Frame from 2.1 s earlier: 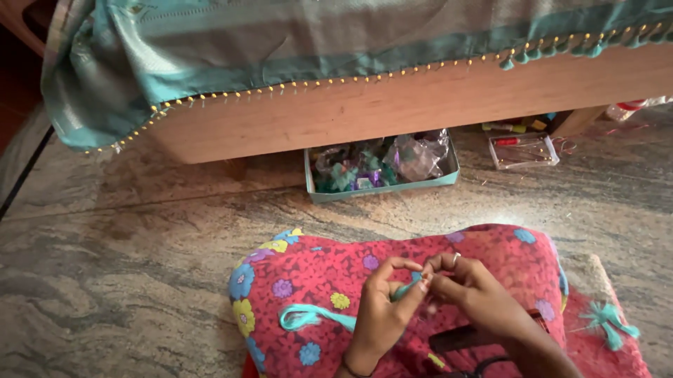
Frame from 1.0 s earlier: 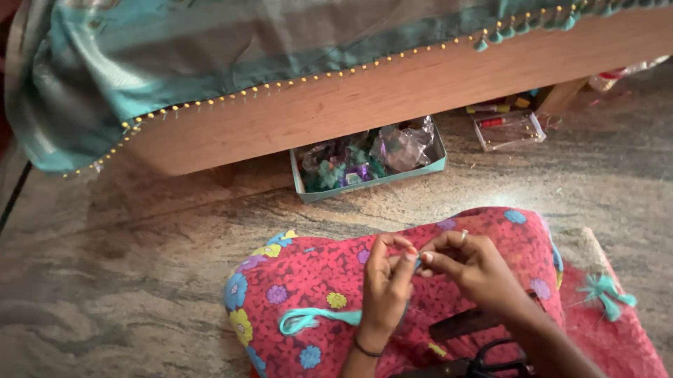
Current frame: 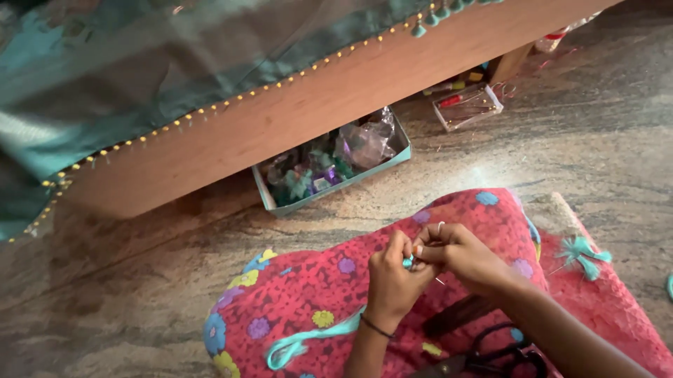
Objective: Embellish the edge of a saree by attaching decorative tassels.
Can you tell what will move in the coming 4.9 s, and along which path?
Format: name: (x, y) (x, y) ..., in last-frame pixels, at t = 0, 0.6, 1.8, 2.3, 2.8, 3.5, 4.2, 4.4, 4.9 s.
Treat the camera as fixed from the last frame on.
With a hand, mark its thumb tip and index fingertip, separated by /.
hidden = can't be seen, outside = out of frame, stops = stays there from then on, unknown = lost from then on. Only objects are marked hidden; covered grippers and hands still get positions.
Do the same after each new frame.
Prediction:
turquoise silk thread bundle: (334, 330) (352, 318) (395, 270) (481, 219) (458, 225) (445, 242) (498, 214) (496, 239) (478, 249)
steel sewing needle: (439, 279) (446, 254) (453, 244) (494, 219) (532, 204) (507, 224) (479, 248) (469, 275) hidden
brown comb: (463, 313) (463, 313) (463, 313) (463, 313) (463, 313) (463, 313) (556, 210) (520, 232) (507, 232)
left hand: (437, 255)/(406, 254) (445, 238)/(425, 208) (434, 284)/(438, 294) (475, 355)/(467, 363) (366, 258)/(354, 243) (480, 200)/(489, 199) (465, 250)/(476, 248) (461, 277)/(474, 275) (432, 285)/(440, 282)
right hand: (419, 249)/(416, 252) (456, 263)/(452, 268) (463, 253)/(460, 246) (496, 220)/(499, 225) (538, 209)/(541, 215) (504, 284)/(497, 259) (559, 249)/(549, 249) (514, 244)/(512, 236) (515, 234)/(515, 228)

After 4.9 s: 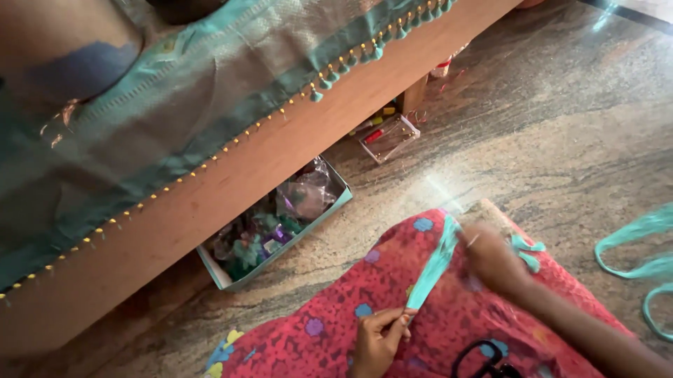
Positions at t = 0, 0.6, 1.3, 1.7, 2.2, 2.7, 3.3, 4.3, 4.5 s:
turquoise silk thread bundle: (434, 265) (421, 273) (419, 275) (413, 279) (409, 279) (402, 282) (405, 280) (401, 287) (404, 279)
brown comb: (454, 240) (442, 244) (434, 194) hidden hidden hidden (429, 241) (413, 259) (454, 216)
left hand: (405, 314)/(411, 309) (392, 314)/(398, 304) (378, 330)/(381, 320) (379, 331)/(382, 319) (368, 330)/(373, 318) (368, 325)/(366, 316) (375, 325)/(376, 326) (375, 326)/(375, 320) (374, 326)/(373, 320)
right hand: (462, 239)/(461, 233) (444, 240)/(444, 236) (452, 225)/(450, 223) (443, 265)/(433, 257) (454, 246)/(445, 228) (466, 270)/(460, 257) (440, 252)/(427, 235) (445, 277)/(434, 259) (469, 234)/(465, 220)

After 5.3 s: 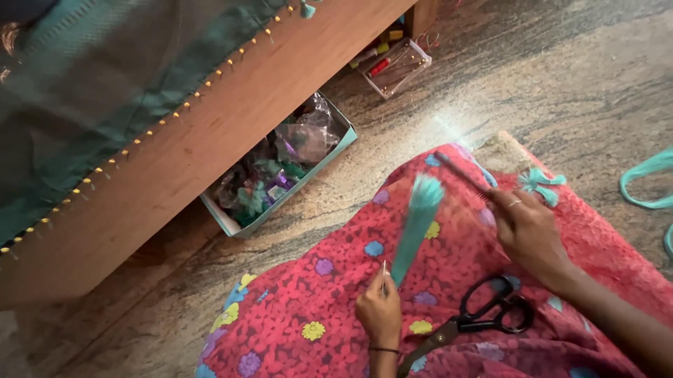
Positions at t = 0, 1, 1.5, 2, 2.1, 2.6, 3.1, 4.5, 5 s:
turquoise silk thread bundle: (415, 227) (421, 232) (416, 230) (414, 231) (414, 228) (417, 236) (422, 224) (384, 203) (391, 227)
steel sewing needle: (384, 270) (386, 272) (382, 271) (381, 271) (382, 270) (381, 274) hidden (338, 109) (302, 112)
brown comb: (465, 176) (488, 165) (454, 193) (433, 232) (428, 239) (477, 161) (448, 326) hidden hidden
left hand: (385, 274)/(383, 267) (386, 276)/(383, 267) (384, 276)/(381, 265) (382, 275)/(379, 265) (383, 275)/(380, 265) (381, 277)/(378, 267) (400, 212)/(405, 214) (358, 185)/(359, 194) (345, 188)/(347, 193)
right hand: (491, 224)/(480, 206) (506, 184)/(507, 169) (477, 216)/(471, 197) (488, 213)/(481, 198) (479, 241)/(462, 223) (494, 197)/(491, 187) (406, 206)/(393, 188) (343, 112)/(355, 150) (312, 119)/(335, 152)

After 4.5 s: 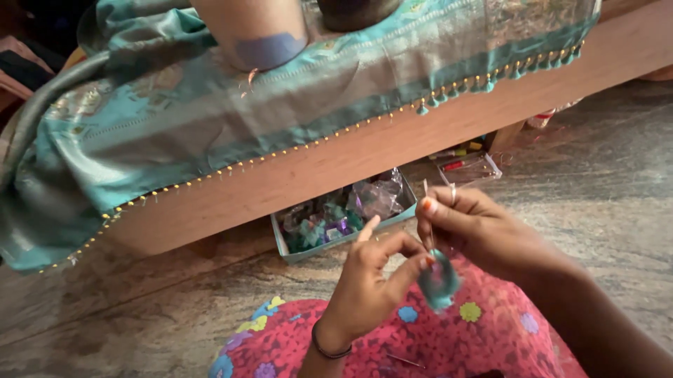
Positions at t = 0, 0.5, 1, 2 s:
turquoise silk thread bundle: (439, 280) (440, 299) (423, 297) (419, 240)
steel sewing needle: (427, 202) (405, 196) (385, 196) (391, 150)
left hand: (427, 260)/(423, 266) (419, 259)/(416, 262) (406, 256)/(399, 261) (451, 275)/(451, 259)
right hand: (430, 205)/(427, 233) (409, 203)/(416, 231) (389, 205)/(397, 229) (389, 164)/(395, 192)

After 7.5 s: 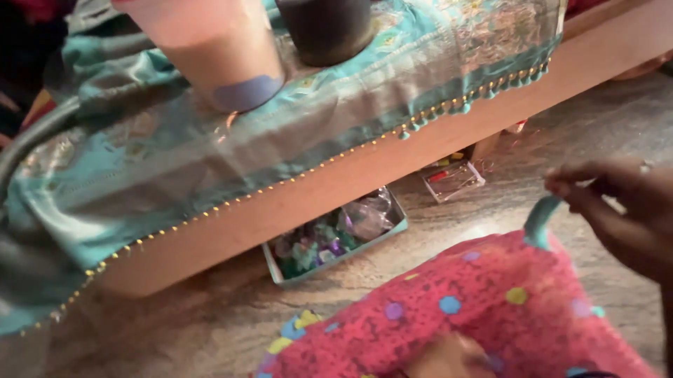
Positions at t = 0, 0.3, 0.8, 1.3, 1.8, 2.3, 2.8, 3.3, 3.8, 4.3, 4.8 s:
turquoise silk thread bundle: (539, 220) (549, 284) (540, 242) (526, 252) (441, 196) (432, 188) (431, 191) (430, 193) (433, 196) (428, 187) (429, 193)
left hand: (447, 322)/(450, 311) (404, 186)/(395, 181) (390, 160)/(389, 155) (394, 158)/(393, 157) (410, 180)/(410, 180) stops
right hand: (556, 191)/(553, 175) (567, 247)/(563, 239) (549, 236)/(542, 233) (530, 235)/(526, 231) (432, 180)/(427, 175) (419, 166)/(416, 163) (420, 168)/(417, 165) (418, 170)/(415, 166) stops

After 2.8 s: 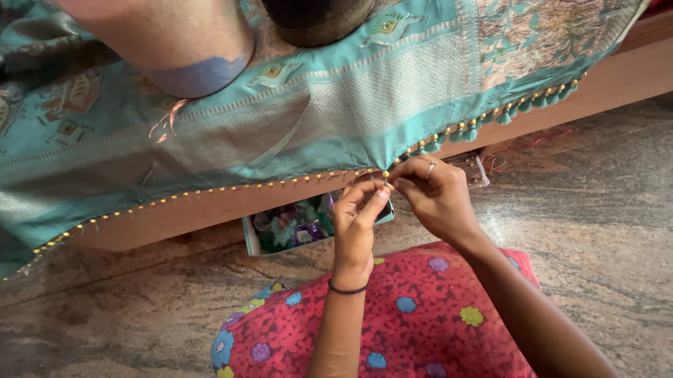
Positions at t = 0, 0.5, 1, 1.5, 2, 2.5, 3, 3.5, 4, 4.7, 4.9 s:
turquoise silk thread bundle: (404, 209) (402, 212) (405, 213) (402, 203) (403, 210) (399, 208) (416, 199) (411, 210) (412, 216) (402, 211) (411, 219)
steel sewing needle: (387, 184) (388, 184) (388, 184) (388, 184) (388, 186) (379, 181) (384, 171) (390, 160) (397, 148) hidden hidden
left hand: (383, 192)/(388, 187) (383, 193)/(388, 186) (383, 192)/(389, 188) (383, 193)/(389, 187) (383, 193)/(389, 188) (383, 193)/(386, 188) (405, 177)/(411, 165) (388, 154)/(404, 145) (393, 165)/(409, 165) (383, 160)/(398, 162) (384, 165)/(398, 166)
right hand: (398, 180)/(395, 176) (394, 182)/(392, 177) (394, 183)/(392, 179) (395, 183)/(393, 179) (393, 184)/(392, 180) (396, 183)/(392, 172) (407, 163)/(405, 153) (402, 139)/(398, 133) (399, 125)/(397, 121) (388, 145)/(379, 141) (386, 132)/(377, 129)

